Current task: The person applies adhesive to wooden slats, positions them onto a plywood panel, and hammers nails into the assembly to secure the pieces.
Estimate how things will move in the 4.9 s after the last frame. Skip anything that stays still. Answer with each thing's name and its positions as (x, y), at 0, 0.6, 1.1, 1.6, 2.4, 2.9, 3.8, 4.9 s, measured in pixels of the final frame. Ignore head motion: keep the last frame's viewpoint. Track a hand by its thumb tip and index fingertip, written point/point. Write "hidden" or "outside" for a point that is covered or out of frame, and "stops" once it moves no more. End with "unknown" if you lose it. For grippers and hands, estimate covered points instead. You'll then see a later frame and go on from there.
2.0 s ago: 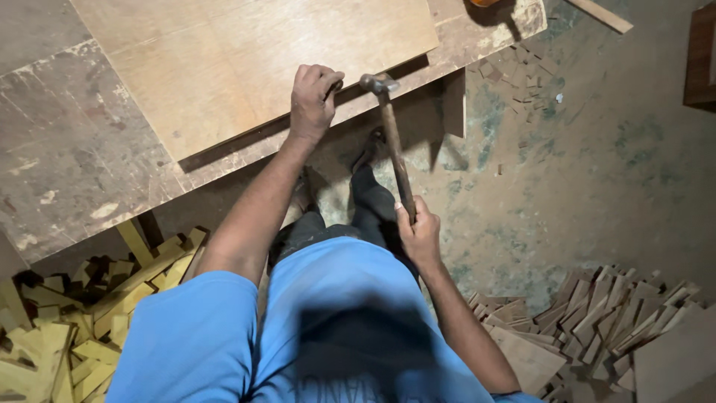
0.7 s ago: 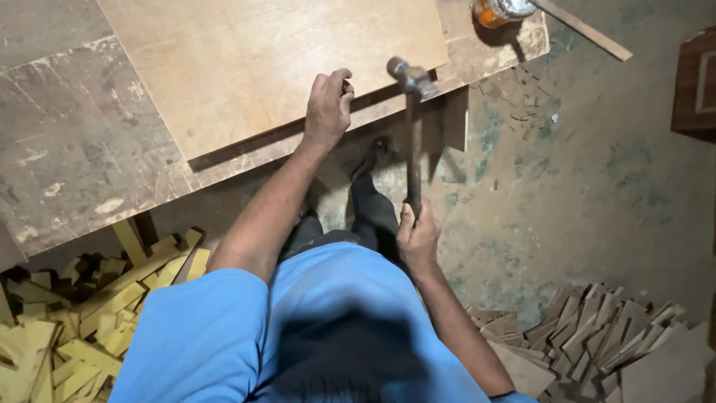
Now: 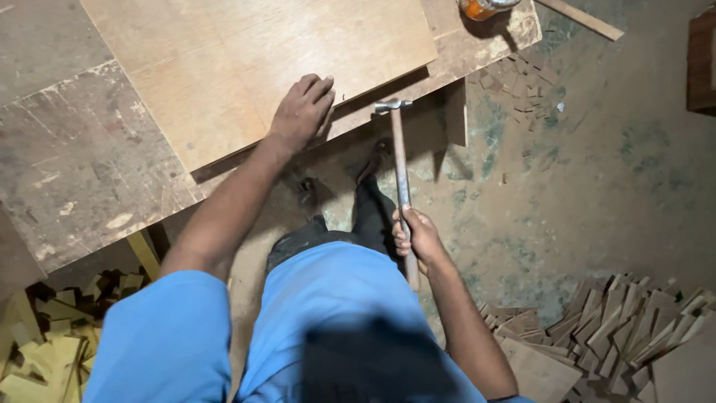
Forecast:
ball-peen hammer with wooden handle: (401, 179) (392, 165) (415, 103) (385, 125) (460, 177) (380, 148) (378, 121) (291, 152)
left hand: (331, 113)/(331, 89) (313, 120)/(317, 90) (305, 124)/(318, 95) (306, 127)/(318, 94) (303, 129)/(317, 98) (303, 124)/(319, 98) (100, 177)/(85, 165) (196, 150)/(196, 141)
right hand: (406, 206)/(396, 218) (433, 165)/(441, 160) (432, 92)/(440, 88) (401, 189)/(403, 188) (404, 188)/(407, 187) (393, 186)/(402, 187) (387, 184)/(389, 191) (330, 192)/(336, 185)

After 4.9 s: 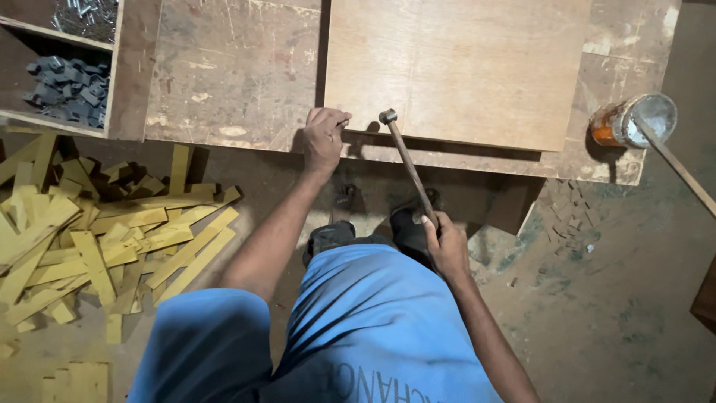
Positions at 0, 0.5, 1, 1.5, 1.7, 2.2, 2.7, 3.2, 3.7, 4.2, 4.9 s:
ball-peen hammer with wooden handle: (411, 168) (398, 172) (396, 158) (407, 164) (410, 168) (409, 185) (394, 170) (421, 139) (404, 168) (397, 158) (497, 187)
left hand: (340, 121)/(348, 116) (341, 124)/(349, 109) (341, 122)/(341, 106) (343, 133)/(343, 111) (339, 130)/(342, 111) (331, 123)/(335, 111) (330, 125)/(334, 112) (327, 126)/(332, 112) (334, 129)/(329, 107) (331, 127)/(337, 117) (326, 124)/(333, 110)
right hand: (425, 218)/(428, 214) (422, 222)/(423, 215) (420, 214)/(421, 205) (427, 214)/(433, 211) (431, 219)/(436, 214) (433, 207)/(443, 194) (427, 202)/(433, 194) (435, 197)/(438, 199) (429, 218)/(429, 217) (422, 208)/(424, 207) (436, 214)/(435, 215)

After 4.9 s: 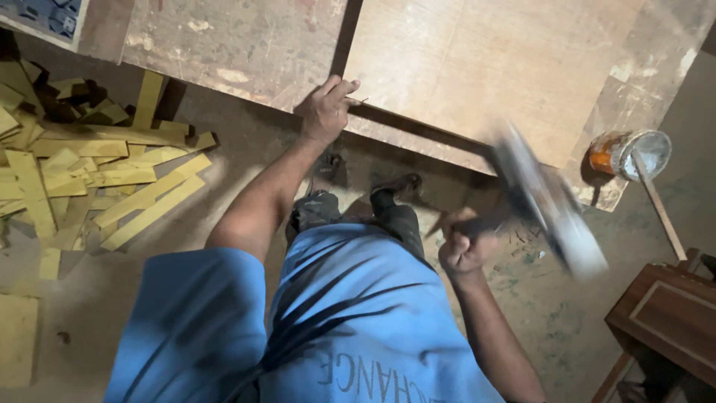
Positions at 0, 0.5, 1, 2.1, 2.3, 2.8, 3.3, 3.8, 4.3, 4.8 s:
ball-peen hammer with wooden handle: (517, 213) (545, 282) (434, 177) (424, 175) (425, 178) (405, 135) (377, 131) (402, 159) (416, 190) (458, 237)
left hand: (344, 97)/(357, 85) (348, 97)/(355, 85) (348, 99)/(356, 85) (353, 122)/(354, 94) (351, 94)/(352, 86) (368, 111)/(368, 102) outside outside outside (375, 91)/(382, 89)
right hand: (450, 225)/(443, 223) (443, 232)/(440, 224) (430, 213)/(436, 213) (422, 221)/(422, 228) (417, 228)/(413, 238) (396, 205)/(396, 198) (348, 183)/(344, 189) (355, 201)/(346, 207) (365, 232)/(358, 238) (410, 275)/(405, 282)

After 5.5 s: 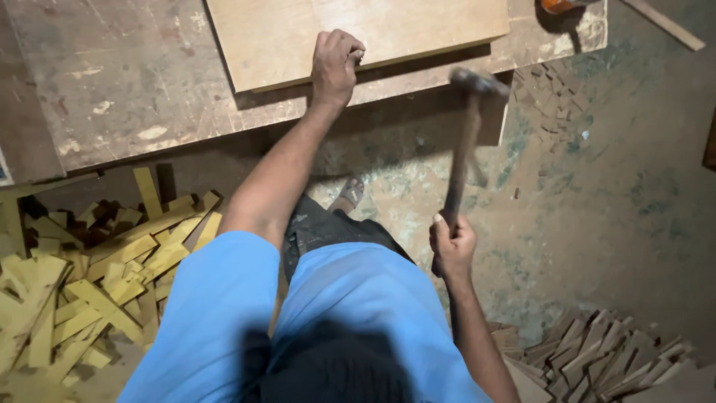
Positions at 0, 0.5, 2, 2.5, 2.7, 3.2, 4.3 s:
ball-peen hammer with wooden handle: (461, 157) (417, 133) (411, 108) (463, 96) (456, 104) (430, 99) (402, 117)
left hand: (357, 50)/(357, 50) (364, 51)/(363, 46) (361, 48)/(361, 47) (368, 63)/(362, 41) (362, 66)/(365, 51) (342, 72)/(345, 37) (321, 80)/(327, 50)
right hand: (437, 217)/(436, 219) (419, 193)/(419, 190) (417, 176)/(418, 179) (432, 178)/(431, 177) (435, 188)/(433, 186) (423, 178)/(425, 179) (410, 170)/(417, 175)

